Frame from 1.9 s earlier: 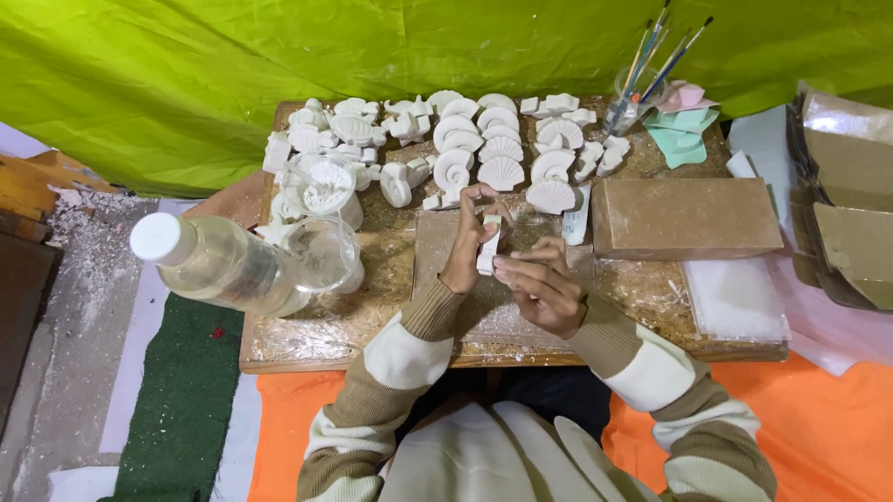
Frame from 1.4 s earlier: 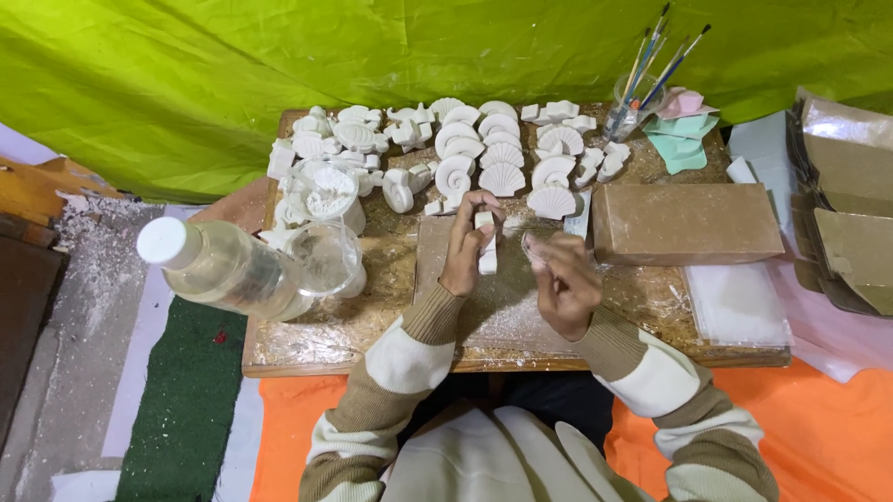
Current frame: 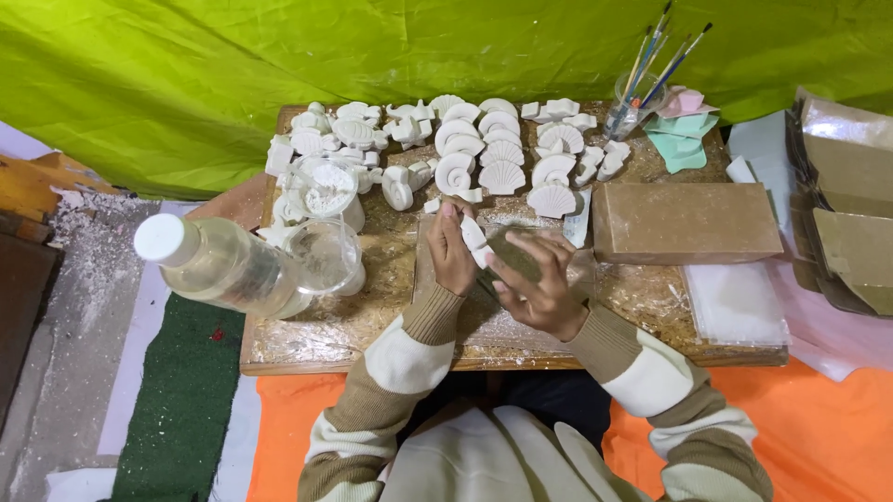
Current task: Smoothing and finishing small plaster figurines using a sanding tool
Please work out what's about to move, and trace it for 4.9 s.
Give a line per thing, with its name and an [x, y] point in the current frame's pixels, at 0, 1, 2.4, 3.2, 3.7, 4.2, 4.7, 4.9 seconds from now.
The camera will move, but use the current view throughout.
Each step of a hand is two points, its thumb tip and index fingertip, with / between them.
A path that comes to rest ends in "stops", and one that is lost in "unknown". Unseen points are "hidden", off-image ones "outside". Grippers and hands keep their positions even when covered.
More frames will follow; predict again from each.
small folded sandpaper piece: [483, 294] [483, 294] [483, 294] [510, 244] [511, 243] [506, 244] [524, 232] [522, 230]
left hand: [447, 205]/[478, 223] [458, 203]/[487, 217] [439, 191]/[472, 207] [432, 201]/[452, 223] [434, 206]/[459, 225] [430, 207]/[456, 226] [428, 207]/[458, 226] [432, 200]/[463, 221]
right hand: [493, 277]/[482, 257] [541, 240]/[537, 251] [485, 274]/[485, 257] [517, 256]/[512, 242] [518, 249]/[509, 236] [518, 259]/[508, 249] [528, 245]/[522, 225] [526, 248]/[505, 240]

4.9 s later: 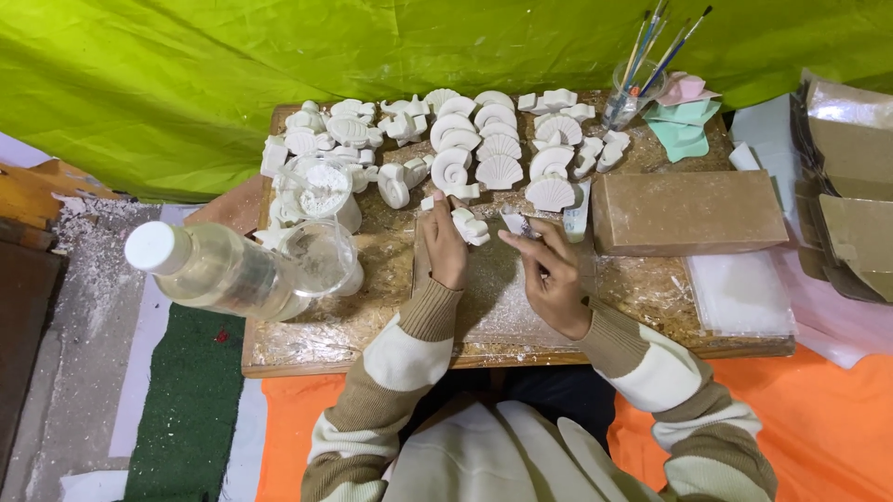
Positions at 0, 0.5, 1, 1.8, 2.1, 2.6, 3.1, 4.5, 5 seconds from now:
white plaster figurine: [470, 227] [475, 228] [502, 231] [505, 249] [501, 247] [502, 249] [500, 249] [496, 248] [504, 250]
small folded sandpaper piece: [519, 226] [522, 215] [531, 218] [522, 219] [513, 227] [518, 226] [518, 227] [510, 233] [543, 210]
left hand: [430, 197]/[461, 217] [443, 191]/[475, 220] [490, 196]/[512, 233] [502, 217]/[517, 259] [492, 216]/[503, 262] [500, 213]/[507, 263] [501, 217]/[508, 263] [498, 208]/[505, 243] [499, 210]/[520, 263]
right hand: [525, 243]/[504, 236] [533, 237]/[512, 225] [534, 237]/[536, 217] [523, 234]/[521, 231] [516, 242]/[509, 244] [525, 236]/[518, 233] [521, 238]/[516, 238] [514, 248]/[509, 250] [543, 220]/[538, 214]

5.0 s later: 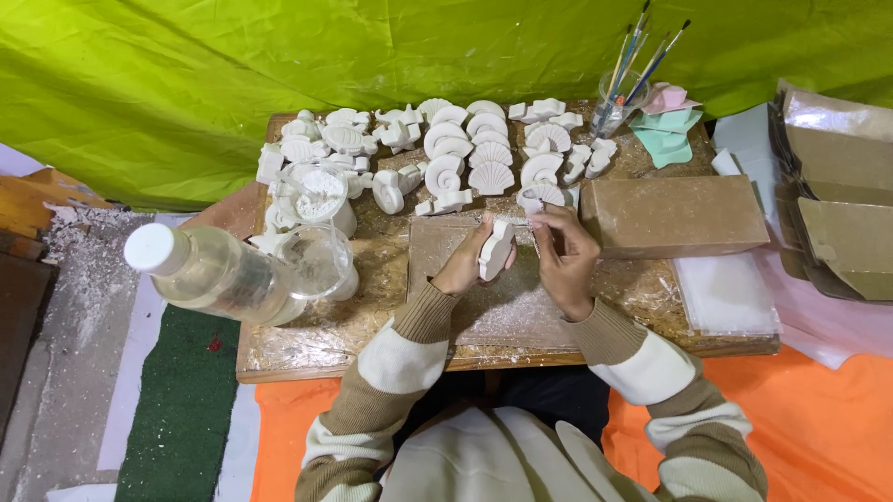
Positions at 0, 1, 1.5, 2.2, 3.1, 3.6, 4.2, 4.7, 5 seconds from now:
small folded sandpaper piece: [533, 209] [517, 212] [533, 214] [536, 214] [543, 220] [507, 235] [515, 236] [508, 251] [504, 243]
left hand: [490, 211]/[511, 263] [495, 222]/[489, 261] [489, 214]/[510, 261] [501, 228]/[511, 262] [484, 219]/[507, 251] [476, 222]/[493, 237] [484, 216]/[491, 244] [487, 253]/[487, 230] [480, 230]/[489, 229]
right hand: [533, 220]/[528, 214] [523, 232]/[521, 225] [534, 221]/[537, 222] [538, 224]/[522, 223] [547, 231]/[557, 208] [517, 245]/[502, 245] [530, 246]/[514, 248] [518, 264]/[501, 264] [517, 249]/[503, 248]

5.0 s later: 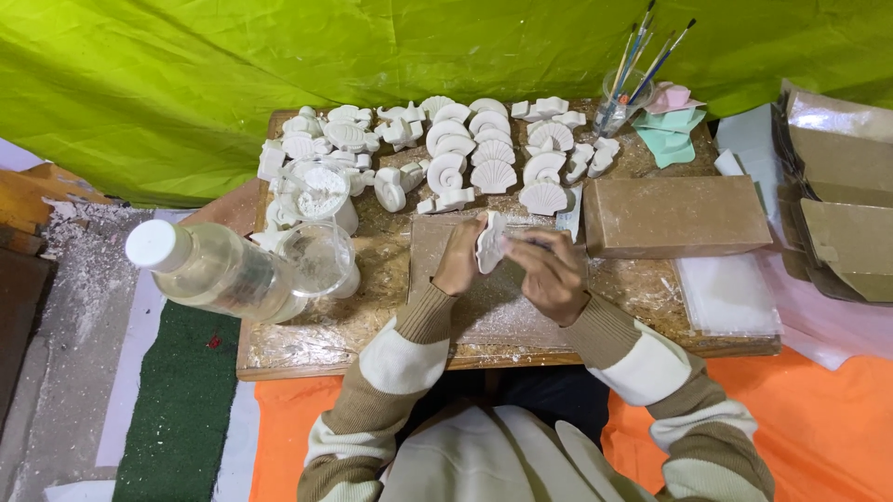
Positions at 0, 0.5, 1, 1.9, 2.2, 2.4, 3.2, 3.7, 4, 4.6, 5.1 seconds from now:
small folded sandpaper piece: [507, 241] [510, 251] [511, 256] [510, 257] [517, 251] [522, 252] [500, 253] [501, 255] [506, 247] [510, 252] [505, 271]
left hand: [482, 228]/[491, 228] [465, 223]/[490, 209] [471, 224]/[483, 204] [467, 225]/[479, 204] [482, 227]/[504, 219] [470, 224]/[499, 210] [468, 223]/[487, 249] [464, 218]/[483, 223] [479, 217]/[507, 227] [494, 244]/[497, 226] [498, 250]/[495, 226]
right hand: [520, 248]/[505, 247] [514, 257]/[512, 247] [513, 257]/[507, 251] [511, 261]/[507, 254] [519, 252]/[518, 240] [523, 255]/[520, 243] [512, 257]/[498, 264] [511, 257]/[493, 267] [524, 252]/[503, 256] [513, 269]/[501, 265] [501, 285]/[495, 281]

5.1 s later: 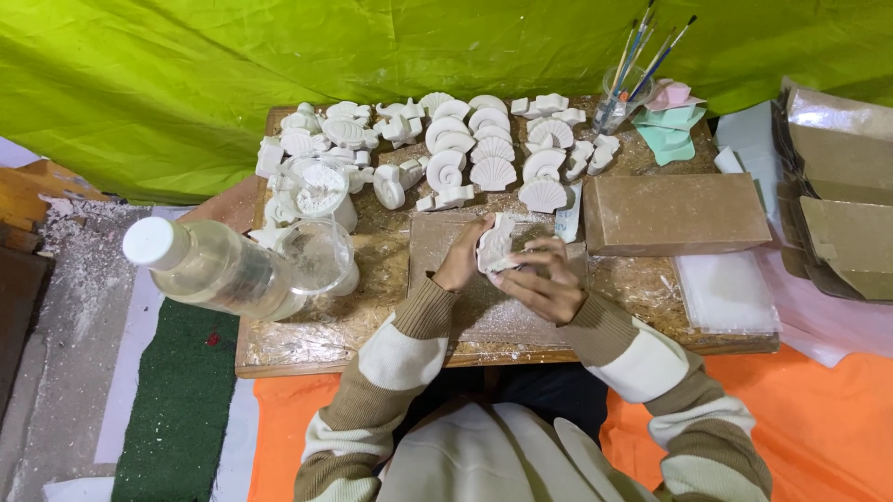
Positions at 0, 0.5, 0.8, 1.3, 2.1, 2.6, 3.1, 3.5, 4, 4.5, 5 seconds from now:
small folded sandpaper piece: [505, 269] [520, 234] [541, 215] [522, 224] [517, 232] [514, 255] [520, 243] [534, 219] [544, 231] [538, 234] [548, 225]
left hand: [498, 248]/[495, 224] [482, 210]/[495, 239] [481, 202]/[502, 235] [486, 204]/[515, 217] [492, 212]/[498, 245] [491, 211]/[497, 237] [495, 218]/[498, 248] [501, 219]/[500, 253] [492, 211]/[520, 216] [502, 222]/[515, 219] [485, 207]/[513, 208]
right hand: [501, 283]/[495, 280] [530, 272]/[519, 243] [539, 223]/[542, 215] [522, 234]/[523, 225] [524, 240]/[510, 250] [517, 261]/[506, 271] [526, 255]/[514, 257] [541, 243]/[534, 232] [541, 233]/[518, 239] [535, 241]/[514, 252] [544, 232]/[533, 237]

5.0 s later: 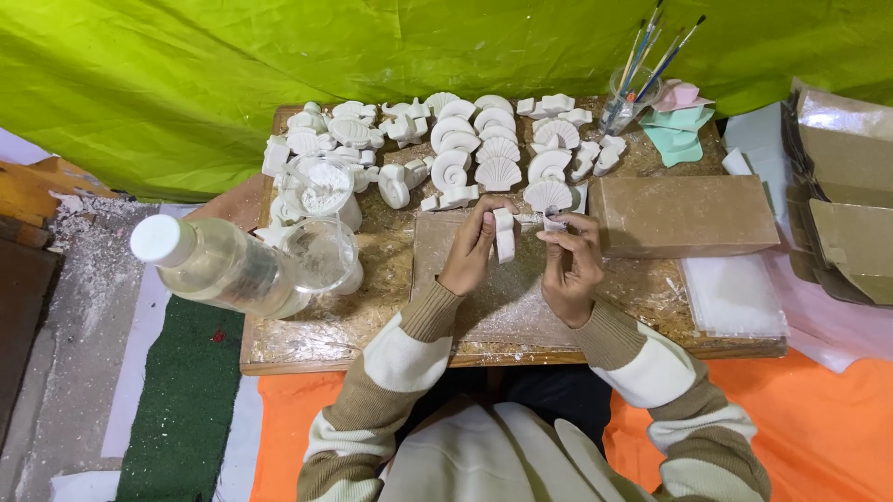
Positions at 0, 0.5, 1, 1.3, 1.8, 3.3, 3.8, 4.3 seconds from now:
white plaster figurine: [504, 234] [507, 247] [505, 253] [504, 236] [492, 229] [495, 250] [493, 268] [466, 291]
small folded sandpaper piece: [553, 224] [530, 216] [532, 218] [535, 218] [536, 230] [514, 254] [565, 213] [515, 297]
left hand: [490, 207]/[517, 208] [500, 215]/[510, 235] [478, 203]/[512, 245] [489, 206]/[504, 215] [491, 217]/[493, 209] [491, 212]/[504, 245] [494, 252]/[503, 259] [458, 296]/[480, 291]
right hand: [549, 232]/[537, 237] [515, 239]/[519, 218] [520, 235]/[518, 219] [528, 232]/[526, 226] [532, 239]/[538, 229] [520, 252]/[514, 254] [564, 207]/[579, 188] [511, 307]/[516, 305]

